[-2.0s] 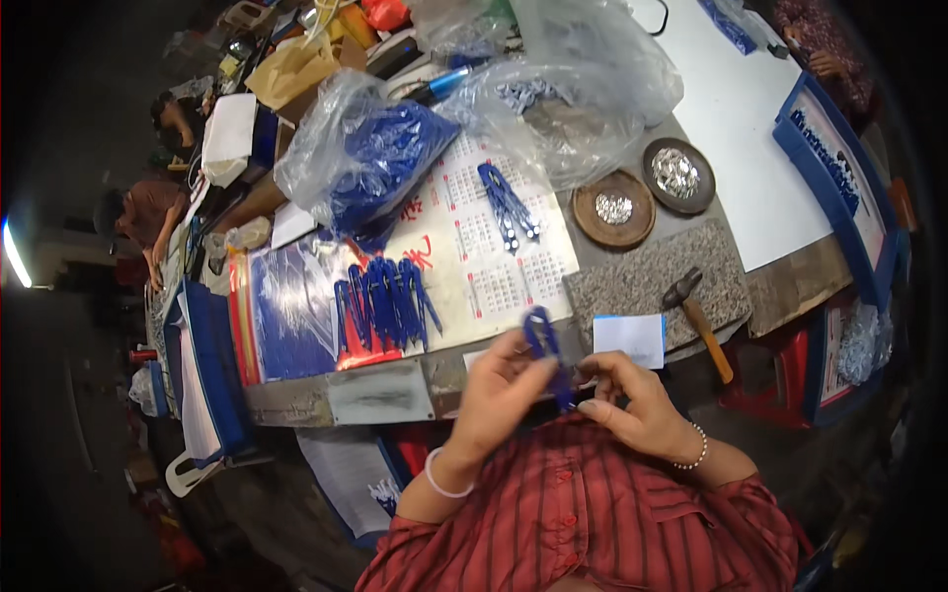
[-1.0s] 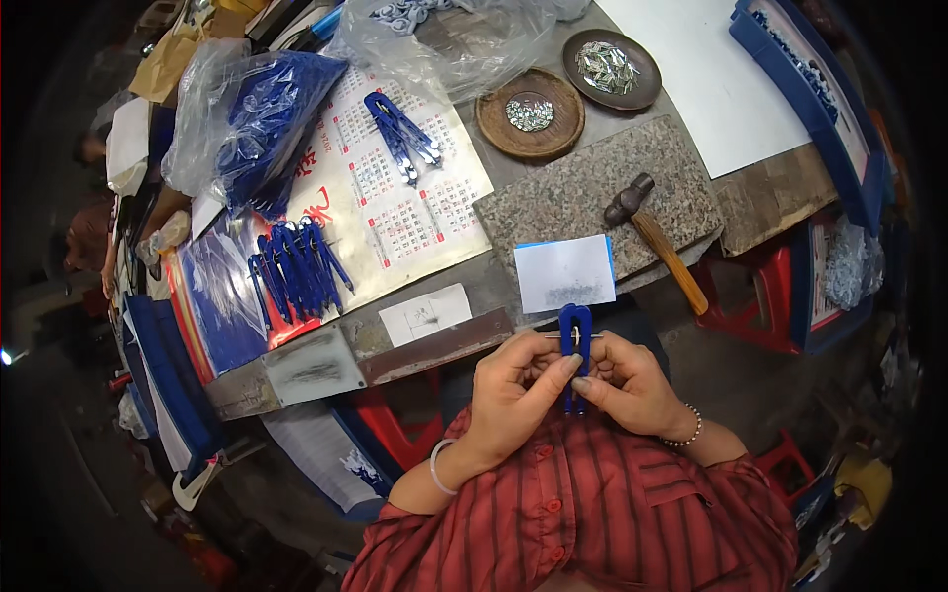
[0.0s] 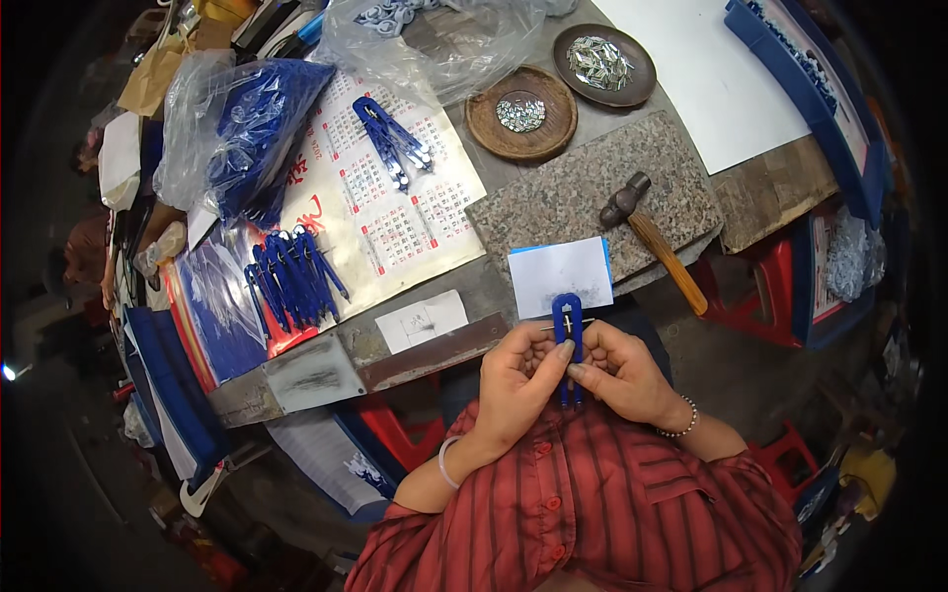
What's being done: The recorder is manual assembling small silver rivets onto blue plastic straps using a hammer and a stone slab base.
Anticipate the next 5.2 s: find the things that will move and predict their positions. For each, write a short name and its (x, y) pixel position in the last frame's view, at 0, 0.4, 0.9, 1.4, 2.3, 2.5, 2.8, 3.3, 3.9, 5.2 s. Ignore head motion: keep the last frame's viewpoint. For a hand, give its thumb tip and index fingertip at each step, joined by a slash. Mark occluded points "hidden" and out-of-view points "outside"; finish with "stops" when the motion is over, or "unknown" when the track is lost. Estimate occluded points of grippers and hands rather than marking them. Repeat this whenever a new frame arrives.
left hand: (563, 350)/(563, 332) (572, 345)/(572, 333) (575, 341)/(576, 330) (579, 341)/(582, 333) (580, 340)/(581, 334) (581, 338)/(582, 336) (581, 333)/(582, 337) (585, 328)/(576, 343) stops
right hand: (574, 370)/(581, 363) (576, 367)/(583, 362) (577, 360)/(586, 354) (581, 362)/(588, 358) (583, 364)/(596, 359) (583, 362)/(597, 359) (589, 363)/(603, 360) (592, 150)/(592, 137) (534, 98)/(536, 86) (586, 304)/(582, 294)

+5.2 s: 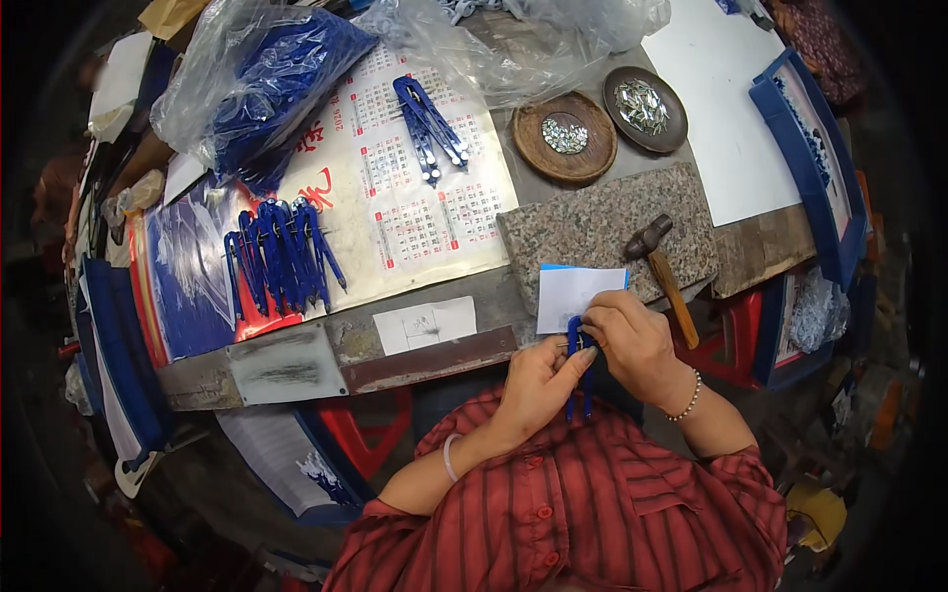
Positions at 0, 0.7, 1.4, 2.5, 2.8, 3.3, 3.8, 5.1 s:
hammer with wooden handle: (665, 277) (665, 277) (665, 277) (665, 277) (668, 279) (615, 352) (608, 352) (667, 277)
right hand: (594, 328)/(595, 318) (589, 329)/(592, 317) (591, 327)/(593, 317) (670, 316)/(675, 277) (673, 313)/(682, 273) (625, 384)/(627, 339) (626, 382)/(625, 340) (680, 300)/(683, 264)

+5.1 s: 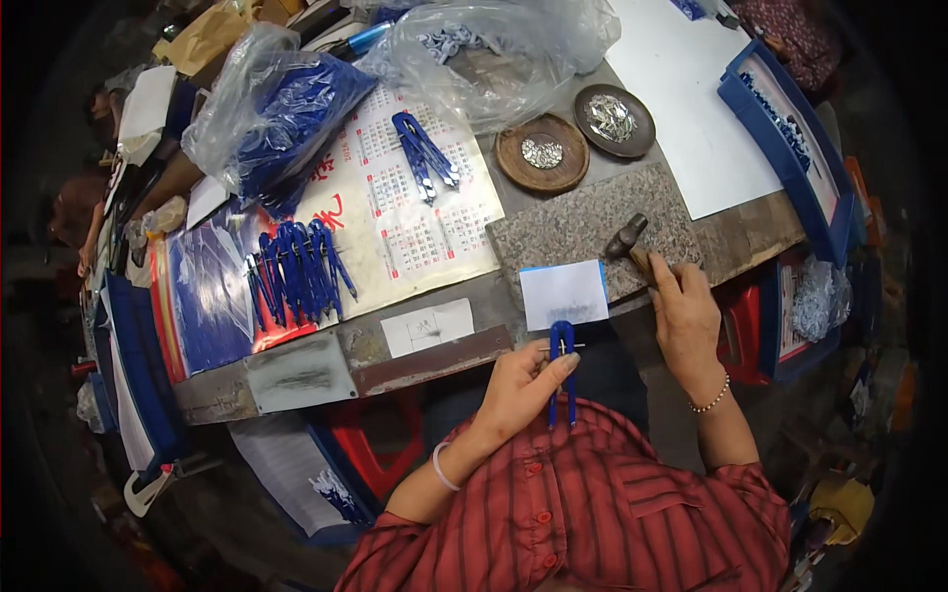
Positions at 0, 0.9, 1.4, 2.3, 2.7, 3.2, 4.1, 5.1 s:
blue plastic two-legged strap: (563, 370) (521, 355) (517, 340) (462, 326) (304, 290) (259, 282) (253, 287) (253, 287)
blue plastic two-legged strap: hidden hidden hidden hidden hidden hidden (411, 156) (373, 172)
left hand: (571, 360)/(565, 368) (521, 377)/(522, 353) (517, 363)/(516, 348) (463, 347)/(467, 328) (313, 309)/(312, 294) (273, 281)/(274, 286) (417, 139)/(386, 138) (383, 157)/(371, 151)
right hand: (663, 288)/(660, 252) (534, 393)/(535, 390) (531, 376)/(534, 376) (481, 368)/(480, 365) (479, 395)/(471, 382) (469, 411)/(466, 395) (519, 397)/(511, 378) (506, 422)/(502, 402)

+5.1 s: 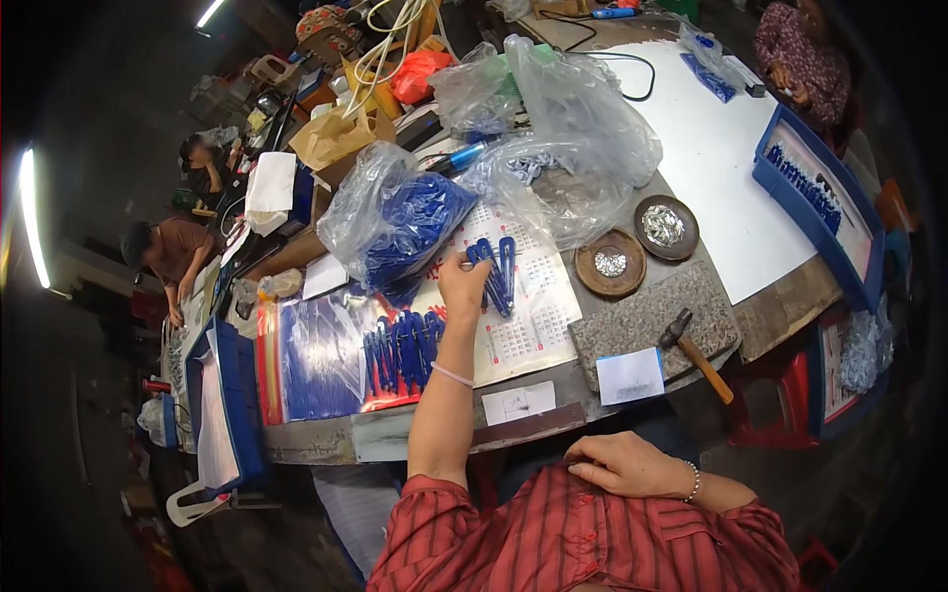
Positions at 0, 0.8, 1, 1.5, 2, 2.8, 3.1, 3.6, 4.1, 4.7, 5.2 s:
blue plastic two-legged strap: (480, 274) (620, 421) (628, 426) (636, 434) stops
left hand: (489, 263)/(478, 256) (628, 421)/(628, 409) (627, 431)/(628, 425) (637, 440)/(636, 433) (633, 431)/(631, 430) (637, 429)/(638, 424) (638, 427)/(640, 426) (640, 424)/(643, 426) (641, 419)/(645, 426) (641, 417)/(640, 430) (644, 419)/(641, 432)
right hand: (576, 472)/(575, 459) (632, 429)/(626, 435) (632, 437)/(631, 441) (637, 452)/(635, 455) (635, 443)/(633, 447) (638, 443)/(652, 454) (639, 445)/(653, 452) (639, 445)/(654, 450) (638, 442)/(655, 447) (664, 322)/(665, 314) (624, 251)/(627, 245)

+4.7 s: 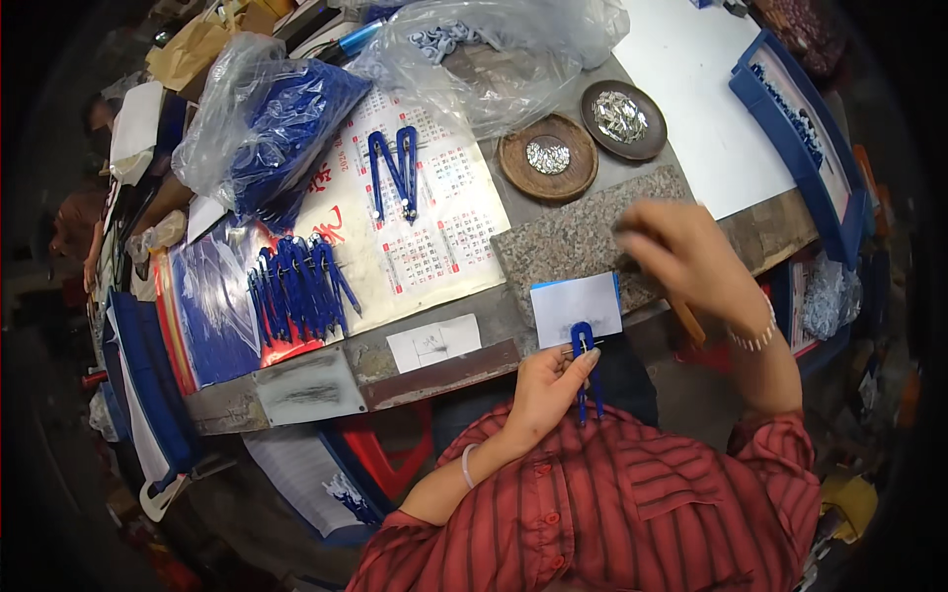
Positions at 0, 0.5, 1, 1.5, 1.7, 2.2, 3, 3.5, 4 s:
blue plastic two-legged strap: (585, 370) (590, 370) (600, 364) (595, 363) (591, 367) (592, 368) (593, 374) (560, 376) (562, 376)
left hand: (593, 356)/(591, 371) (596, 358)/(592, 372) (605, 350)/(598, 366) (600, 351)/(593, 364) (598, 353)/(591, 369) (599, 356)/(593, 371) (599, 364)/(588, 378) (566, 368)/(564, 372) (568, 365)/(567, 368)
right hand: (628, 242)/(628, 231) (566, 143)/(569, 136) (578, 124)/(590, 123) (626, 271)/(632, 260) (623, 299)/(621, 299) (602, 334)/(614, 329) (607, 326)/(603, 315) (603, 337)/(597, 327) (609, 337)/(602, 325)

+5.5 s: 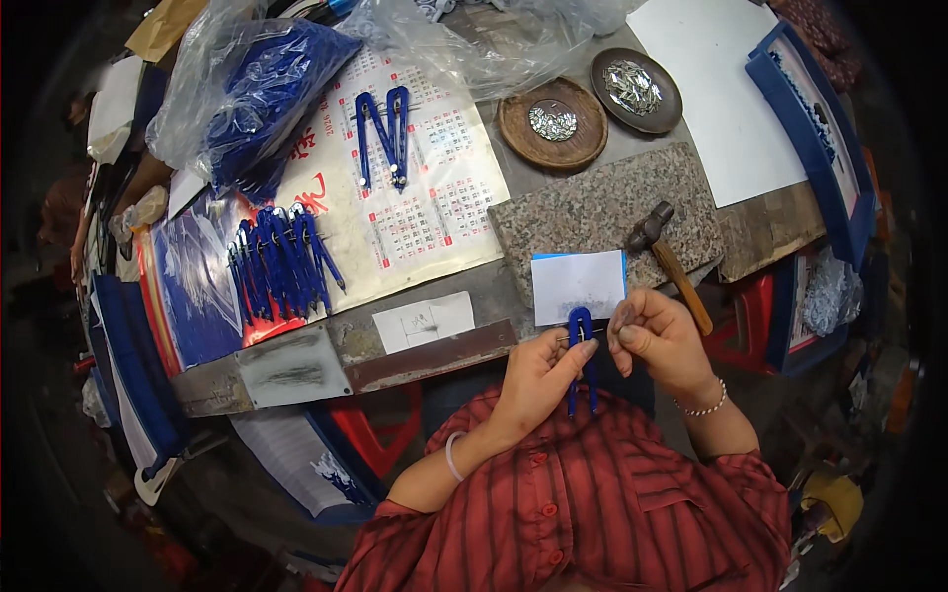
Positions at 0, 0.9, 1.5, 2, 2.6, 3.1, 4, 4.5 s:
right hand: (621, 332)/(623, 324) (596, 383)/(606, 372) (593, 382)/(601, 373) (591, 381)/(605, 371) (605, 372)/(614, 363) (594, 319)/(600, 309) (603, 321)/(600, 297) (687, 308)/(691, 264)

